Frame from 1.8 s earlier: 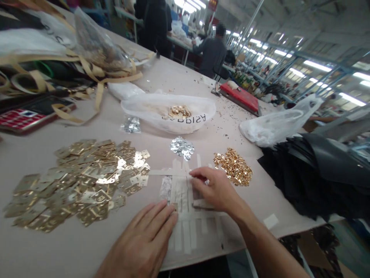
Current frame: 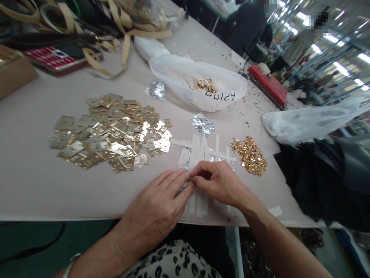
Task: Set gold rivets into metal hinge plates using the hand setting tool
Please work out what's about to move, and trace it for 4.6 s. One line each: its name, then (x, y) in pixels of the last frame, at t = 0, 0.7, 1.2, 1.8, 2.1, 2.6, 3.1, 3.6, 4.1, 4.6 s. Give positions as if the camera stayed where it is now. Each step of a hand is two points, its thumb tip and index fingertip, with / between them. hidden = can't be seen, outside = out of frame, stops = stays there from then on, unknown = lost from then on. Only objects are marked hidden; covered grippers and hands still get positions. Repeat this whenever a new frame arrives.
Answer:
white tape-wrapped setting tool: hidden (225, 185) (231, 180) (220, 174) (223, 172) (225, 175) (225, 175) (249, 181) (257, 197) (223, 178)
left hand: (183, 196)/(195, 184) (183, 197)/(194, 186) (186, 197)/(195, 187) (184, 197)/(194, 187) (185, 197)/(194, 187) (186, 196)/(194, 186) (183, 200)/(191, 190) (187, 181)/(200, 177) (192, 203)/(193, 199) (188, 204)/(195, 192)
right hand: (197, 179)/(190, 180) (222, 189)/(220, 178) (257, 162)/(251, 173) (236, 155)/(236, 174) (237, 156)/(233, 179) (236, 160)/(233, 184) (215, 163)/(218, 189) (234, 160)/(235, 186) (261, 170)/(255, 193) (236, 160)/(235, 175)

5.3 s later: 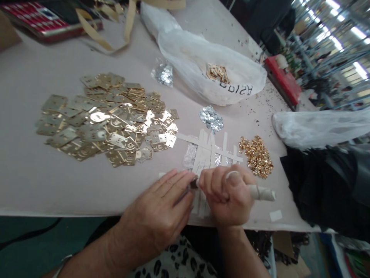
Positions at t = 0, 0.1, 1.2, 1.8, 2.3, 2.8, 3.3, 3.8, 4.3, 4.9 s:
white tape-wrapped setting tool: (237, 190) (229, 203) (223, 143) (256, 161) (241, 151) (245, 156) (254, 161) (257, 161) (239, 188) (234, 195)
gold metal hinge plate: hidden hidden hidden hidden hidden (153, 145) (171, 162) (184, 175) (202, 181) (204, 185)
left hand: (187, 203)/(195, 193) (186, 205)/(195, 194) (136, 173)/(144, 162) unknown
right hand: (226, 176)/(227, 199) (205, 183)/(212, 203) (212, 151)/(212, 151) (249, 159)/(246, 160) (240, 153)/(238, 155) (241, 155)/(237, 158) (237, 154)/(243, 159) (241, 156)/(247, 161) (224, 187)/(220, 186) (211, 194)/(208, 191)

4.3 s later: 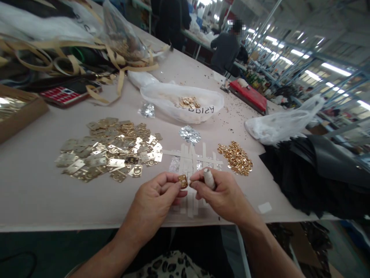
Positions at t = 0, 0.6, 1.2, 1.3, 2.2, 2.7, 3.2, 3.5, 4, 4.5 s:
white tape-wrapped setting tool: (209, 180) (205, 186) (209, 187) (210, 186) (217, 174) stops
gold metal hinge plate: (183, 181) (184, 183) (188, 185) (187, 180) (183, 190) (184, 190) (185, 189) (184, 191) stops
small silver washer: hidden hidden hidden hidden (192, 143) (192, 150) (188, 185) (187, 186) (183, 190) (183, 191)
left hand: (185, 181)/(181, 184) (185, 187)/(184, 187) (184, 189)/(188, 186) (181, 189)/(187, 187) (173, 206)/(188, 198) (173, 205)/(187, 196) (178, 205)/(188, 196) stops
right hand: (198, 181)/(196, 182) (189, 188)/(187, 188) (193, 187)/(189, 185) (196, 184)/(191, 181) (195, 145)/(192, 145) (195, 151)/(194, 154) (192, 187)/(190, 190) (191, 189)/(189, 188) (192, 191)/(183, 193) (190, 191)/(184, 195)

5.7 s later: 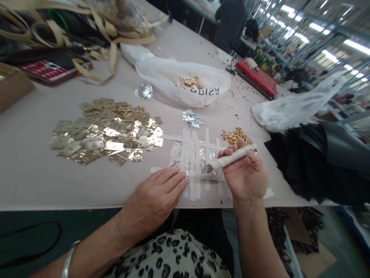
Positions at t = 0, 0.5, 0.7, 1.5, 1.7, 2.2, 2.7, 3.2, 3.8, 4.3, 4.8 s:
white tape-wrapped setting tool: (232, 158) (210, 169) (211, 168) (215, 168) (213, 168) (207, 166) (223, 168) (240, 184) (234, 180) (223, 172) (214, 172)
gold metal hinge plate: (187, 174) (187, 176) (187, 175) (187, 176) (186, 176) (185, 177) (186, 173) (190, 176) (192, 179) (190, 177) (188, 178)
left hand: (180, 190)/(189, 181) (180, 191)/(189, 181) (180, 191)/(189, 182) (182, 191)/(188, 183) (181, 193)/(188, 183) (180, 192)/(186, 182) (177, 185)/(187, 180) (192, 186)/(186, 192) (191, 187)/(189, 185) (185, 194)/(192, 185) (184, 195)/(191, 187)
right hand: (249, 149)/(234, 148) (234, 144)/(229, 165) (231, 145)/(228, 165) (229, 151)/(227, 171) (219, 152)/(221, 173) (196, 160)/(206, 181) (211, 154)/(219, 177) (236, 167)/(237, 189) (231, 163)/(232, 185) (235, 155)/(234, 173) (229, 154)/(230, 170)

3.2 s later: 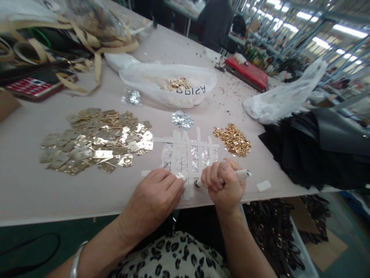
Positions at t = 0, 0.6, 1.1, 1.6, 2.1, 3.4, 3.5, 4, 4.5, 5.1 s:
white tape-wrapped setting tool: (224, 178) (217, 174) (207, 168) (198, 166) (190, 165) (191, 70) (197, 61) (224, 157) (230, 158) (230, 158)
left hand: (182, 186)/(178, 192) (182, 187)/(181, 186) (176, 195)/(183, 185) (176, 196)/(183, 187) (173, 196)/(179, 188) (162, 193)/(171, 194) (161, 194)/(170, 193) (141, 155)/(142, 152) (139, 160)/(146, 156) (137, 163)/(142, 156)
right hand: (219, 162)/(224, 184) (216, 159)/(220, 181) (221, 150)/(223, 169) (217, 151)/(220, 166) (183, 164)/(194, 182) (188, 97)/(187, 97) (192, 86)/(194, 69) (220, 157)/(222, 150) (211, 141)/(209, 138) (210, 134)/(209, 138)

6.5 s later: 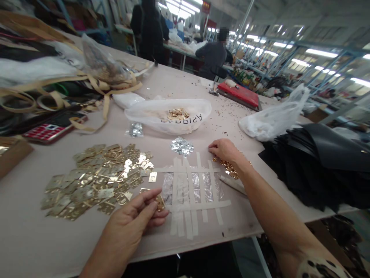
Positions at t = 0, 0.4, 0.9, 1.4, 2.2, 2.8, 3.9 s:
gold metal hinge plate: (160, 203) (163, 202) (165, 207) (170, 208) (177, 209) stops
small gold rivet: (209, 148) (202, 149) (168, 204) (171, 205) (177, 206) hidden hidden
left hand: (162, 199)/(159, 192) (164, 197)/(163, 192) (167, 201)/(168, 195) (170, 207)/(171, 200) (177, 213)/(178, 204) (179, 217)/(183, 210) (176, 232)/(184, 219)
right hand: (211, 150)/(208, 151) (203, 152)/(200, 154) (173, 206)/(168, 206) (175, 208)/(172, 211) (182, 212)/(177, 215) (183, 213)/(184, 215) (187, 157)/(185, 158)

